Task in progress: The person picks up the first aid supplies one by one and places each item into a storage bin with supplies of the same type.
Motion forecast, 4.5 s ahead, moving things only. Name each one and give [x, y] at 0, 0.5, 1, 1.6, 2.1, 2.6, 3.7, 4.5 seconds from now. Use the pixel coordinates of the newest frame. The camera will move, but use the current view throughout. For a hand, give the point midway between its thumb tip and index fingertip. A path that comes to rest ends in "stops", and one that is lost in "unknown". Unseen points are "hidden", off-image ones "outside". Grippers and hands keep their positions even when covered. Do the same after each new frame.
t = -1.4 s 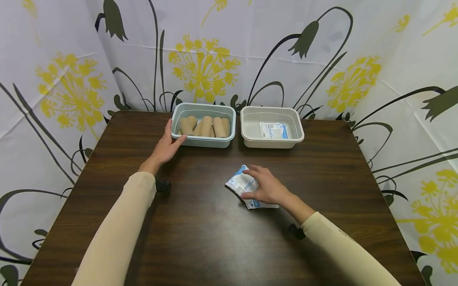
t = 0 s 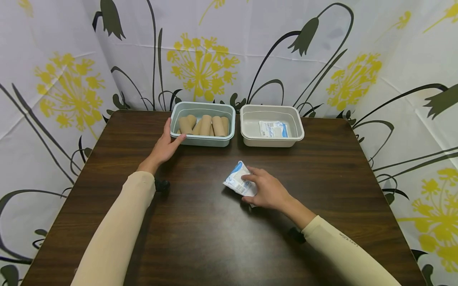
white and blue surgical packet: [241, 180] [250, 161] [260, 127] [263, 123] [259, 129] stops
right hand: [233, 187] [241, 169] [248, 136] [250, 127] [253, 131] [257, 141] [249, 197] [249, 196]

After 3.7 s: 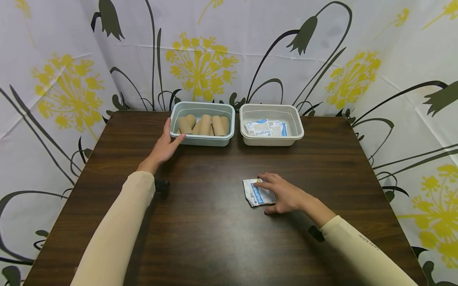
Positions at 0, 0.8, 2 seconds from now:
crumpled white packet with blue stripe: [261, 192] [261, 193] [271, 146]
right hand: [249, 196] [250, 195] [260, 152]

